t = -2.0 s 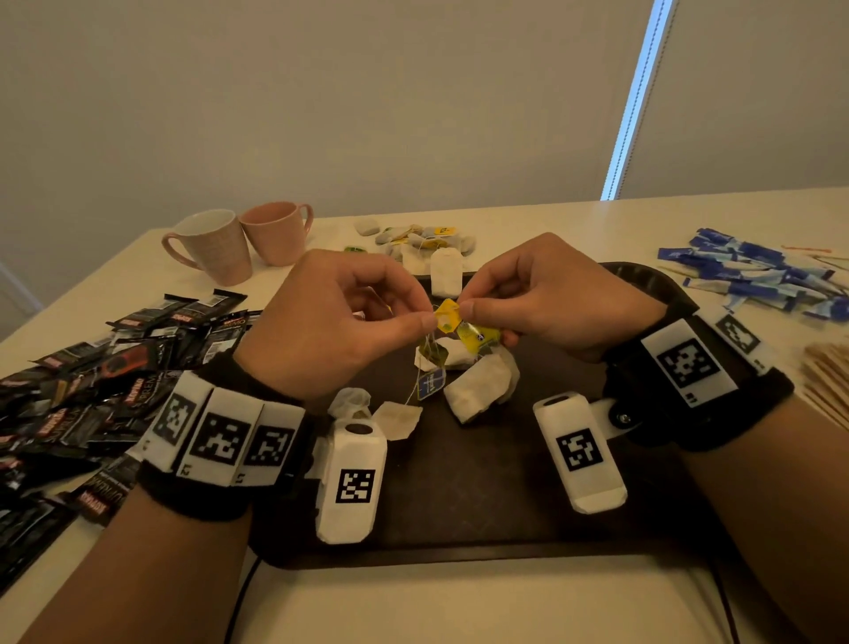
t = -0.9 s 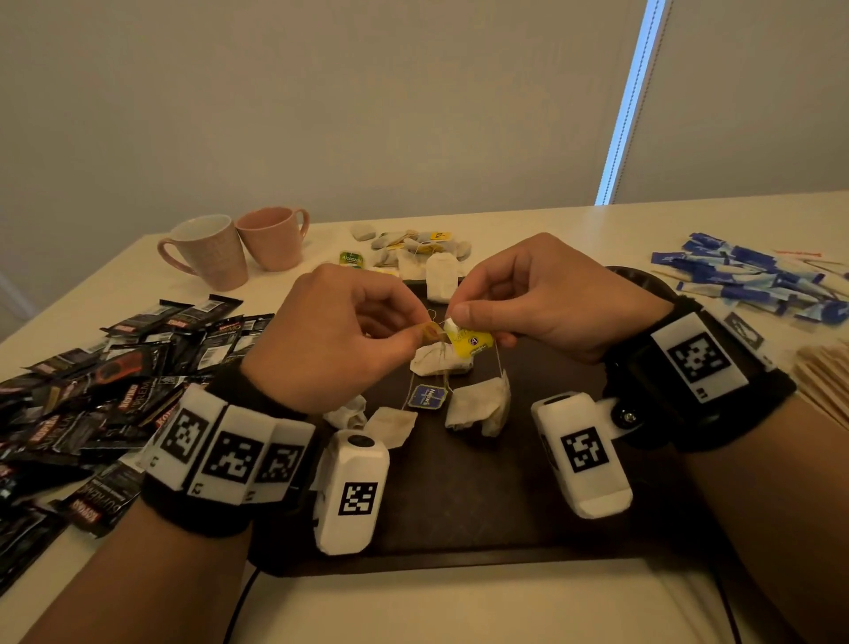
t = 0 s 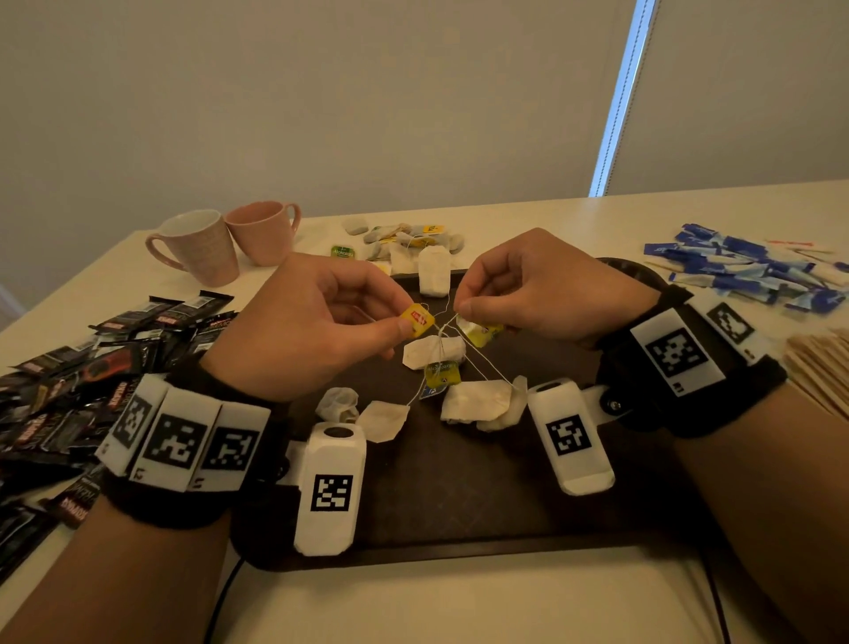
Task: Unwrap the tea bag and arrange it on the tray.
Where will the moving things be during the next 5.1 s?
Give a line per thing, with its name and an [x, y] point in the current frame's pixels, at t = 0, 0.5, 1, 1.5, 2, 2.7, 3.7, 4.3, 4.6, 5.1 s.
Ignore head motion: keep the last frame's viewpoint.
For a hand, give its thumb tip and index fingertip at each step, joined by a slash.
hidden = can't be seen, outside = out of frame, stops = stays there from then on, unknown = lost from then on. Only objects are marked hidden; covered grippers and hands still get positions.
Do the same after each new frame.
tangled bunch of tea bags with tags: [444, 372] [432, 379] [438, 377] [433, 375] [431, 376] [428, 376] [429, 377] [423, 368] stops
left hand: [421, 324]/[423, 309] [419, 319]/[418, 304] [418, 328]/[436, 321] [414, 346]/[415, 330] [406, 335]/[415, 315] [431, 329]/[421, 323] [415, 333]/[414, 325] [407, 329]/[406, 323] [403, 320]/[403, 316] [404, 317]/[401, 314]
right hand: [457, 305]/[452, 304] [420, 351]/[415, 349] [447, 332]/[438, 329] [432, 328]/[420, 316] [435, 335]/[428, 318] [421, 336]/[420, 317] [423, 328]/[422, 313] [422, 319]/[421, 307] [429, 312]/[430, 295] [392, 350]/[404, 341]

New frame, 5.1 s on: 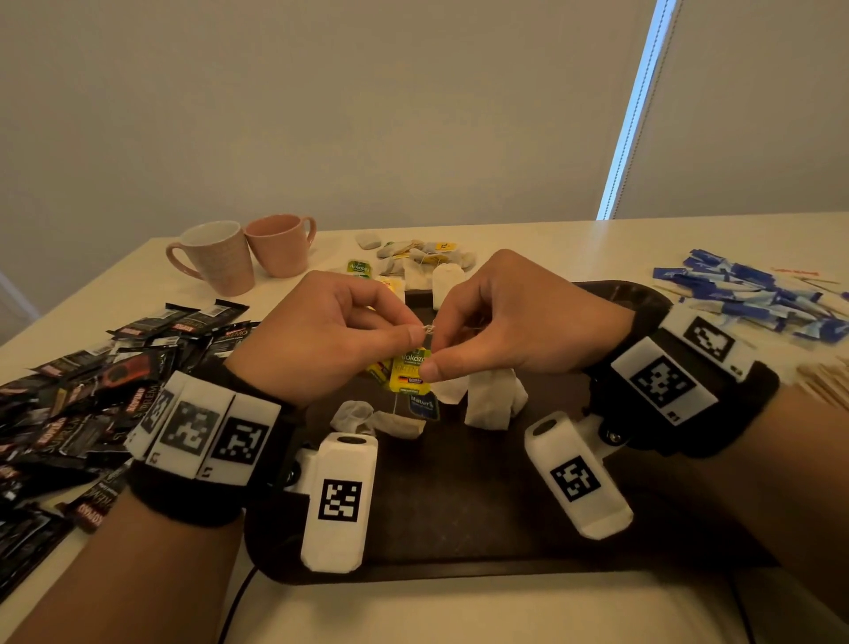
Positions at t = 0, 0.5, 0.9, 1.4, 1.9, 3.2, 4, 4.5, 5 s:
left hand: [425, 334]/[422, 331] [421, 330]/[423, 326] [423, 332]/[423, 330] [419, 333]/[433, 331] [443, 350]/[446, 341] [438, 346]/[438, 348] [445, 341]/[438, 345] [441, 336]/[442, 344] [441, 330]/[435, 338]
right hand: [415, 367]/[424, 358] [465, 333]/[462, 343] [461, 312]/[456, 309] [462, 314]/[464, 312] [462, 314]/[463, 315] [453, 305]/[449, 296] [438, 355]/[439, 333] [443, 360]/[430, 335] [454, 321]/[432, 323]

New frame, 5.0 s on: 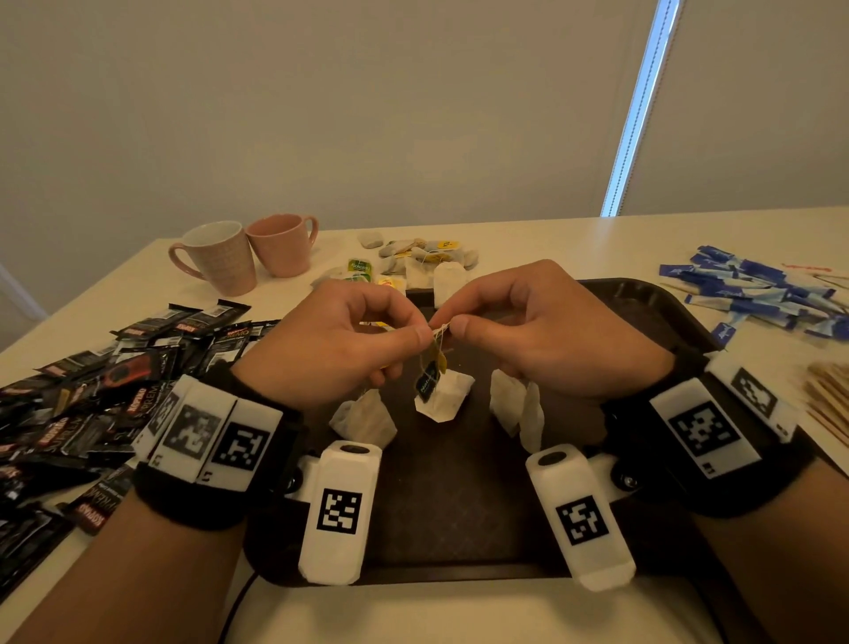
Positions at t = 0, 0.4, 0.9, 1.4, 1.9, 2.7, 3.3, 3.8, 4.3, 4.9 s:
left hand: [440, 329]/[434, 337] [428, 323]/[426, 326] [425, 311]/[425, 314] [428, 315]/[428, 313] [436, 329]/[423, 310] [425, 331]/[430, 322] [430, 346]/[438, 332] [438, 347]/[443, 307] [435, 335]/[444, 321] [431, 325]/[436, 314]
right hand: [453, 320]/[431, 322] [437, 366]/[424, 334] [439, 355]/[430, 348] [441, 359]/[467, 331] [448, 332]/[472, 315] [446, 343]/[459, 308] [428, 348]/[443, 300] [456, 293]/[456, 300] [460, 304]/[459, 311] [451, 326]/[452, 313]

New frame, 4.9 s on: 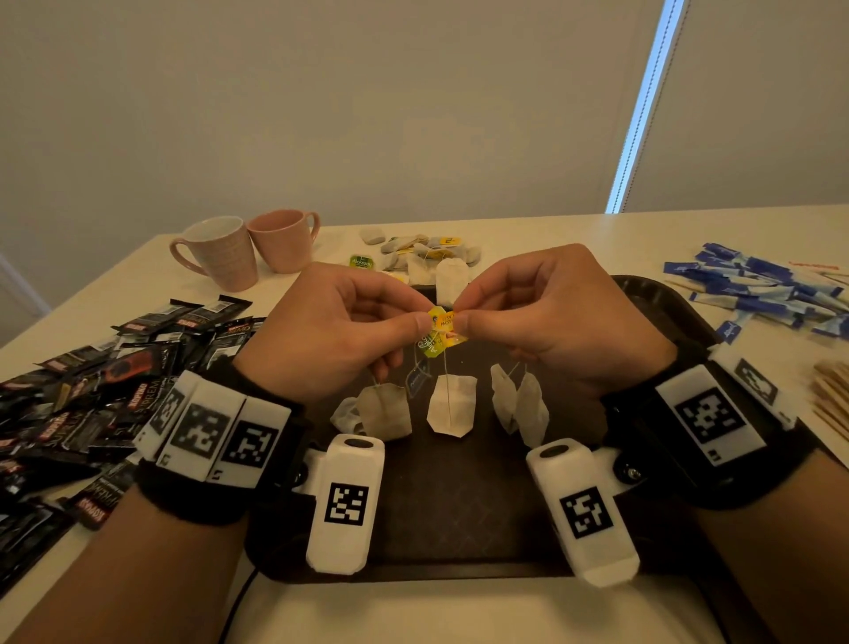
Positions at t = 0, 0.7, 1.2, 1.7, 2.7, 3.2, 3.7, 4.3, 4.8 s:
left hand: [435, 321]/[440, 310] [426, 314]/[434, 307] [430, 311]/[429, 295] [437, 324]/[439, 300] [435, 313]/[443, 311] [435, 314]/[437, 308] [456, 323]/[445, 317] [445, 318]/[447, 314] [432, 320]/[438, 318]
right hand: [455, 322]/[456, 309] [456, 328]/[447, 315] [454, 326]/[460, 307] [457, 330]/[470, 309] [464, 314]/[481, 300] [436, 360]/[430, 350] [426, 373]/[430, 368] [424, 378]/[421, 365] [434, 376]/[428, 366]

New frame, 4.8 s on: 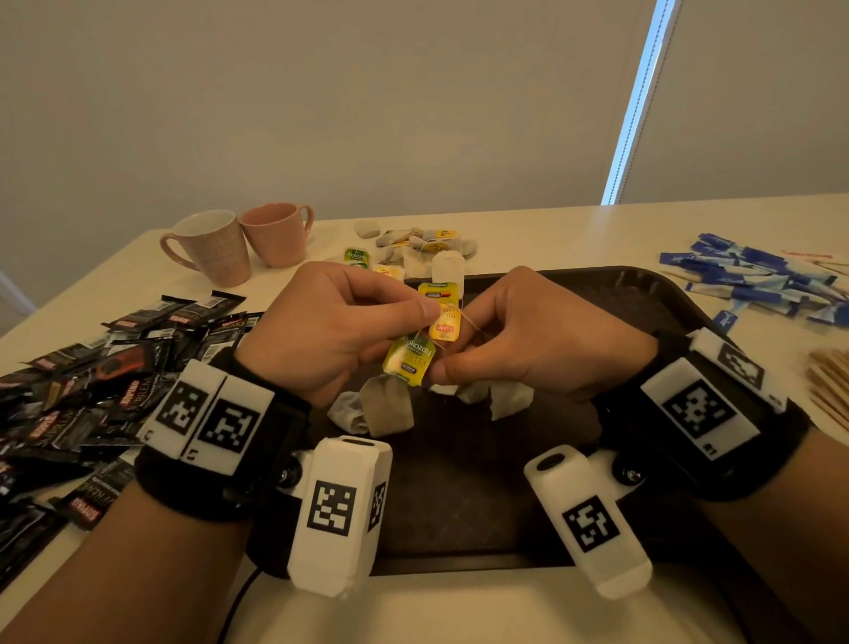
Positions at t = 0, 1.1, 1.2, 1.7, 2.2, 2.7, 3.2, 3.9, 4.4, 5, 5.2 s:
tangled bunch of tea bags with tags: [432, 368] [449, 371] [448, 370] [450, 367] [456, 384] [454, 385] [455, 387] [457, 382] stops
left hand: [431, 312]/[436, 310] [442, 314]/[441, 314] [440, 313]/[442, 314] [435, 308]/[435, 309] [451, 342]/[451, 342] [453, 347]/[448, 345] [453, 349]/[448, 345] [455, 345]/[455, 329] [461, 343]/[457, 335] [444, 334]/[452, 330] [442, 337]/[453, 327]
right hand: [433, 370]/[427, 359] [458, 346]/[456, 348] [451, 351]/[446, 351] [462, 350]/[456, 356] [453, 353]/[460, 352] [462, 337]/[460, 348] [460, 347]/[459, 345] [467, 337]/[463, 333] [464, 331]/[460, 326] [467, 338]/[460, 334] [467, 338]/[460, 336]

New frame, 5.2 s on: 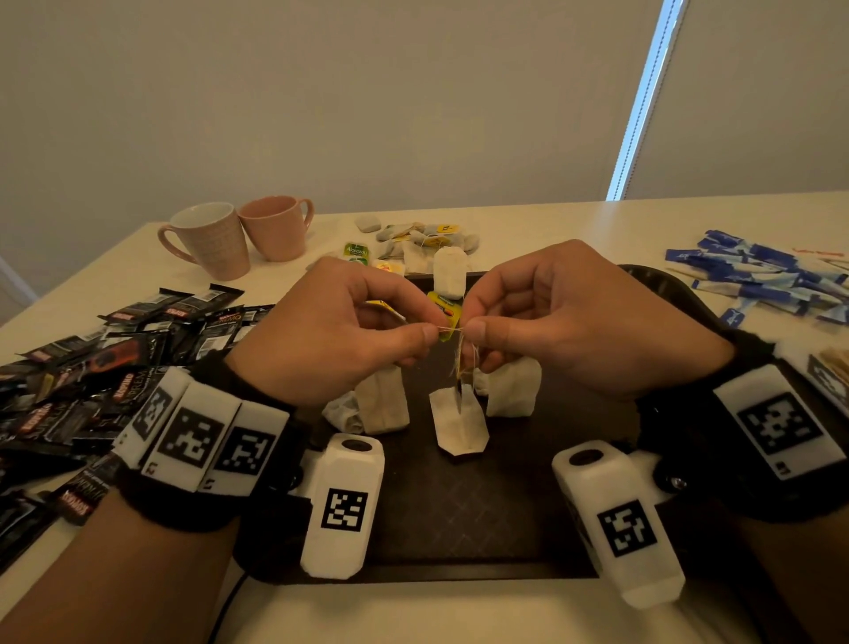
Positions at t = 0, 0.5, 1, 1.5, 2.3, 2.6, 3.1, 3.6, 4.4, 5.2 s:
left hand: [440, 333]/[451, 323] [454, 337]/[421, 314] [454, 353]/[449, 337] [453, 369]/[465, 331] [426, 304]/[437, 281] [456, 328]/[462, 286] [457, 356]/[454, 301] [429, 334]/[432, 330] [421, 306]/[425, 315] [466, 323]/[453, 319]
right hand: [465, 334]/[458, 332] [472, 327]/[462, 328] [475, 326]/[465, 325] [474, 324]/[463, 323] [471, 341]/[455, 334] [452, 329]/[443, 329] [461, 334]/[457, 330] [485, 300]/[488, 305] [487, 295]/[487, 292] [468, 311]/[465, 302]

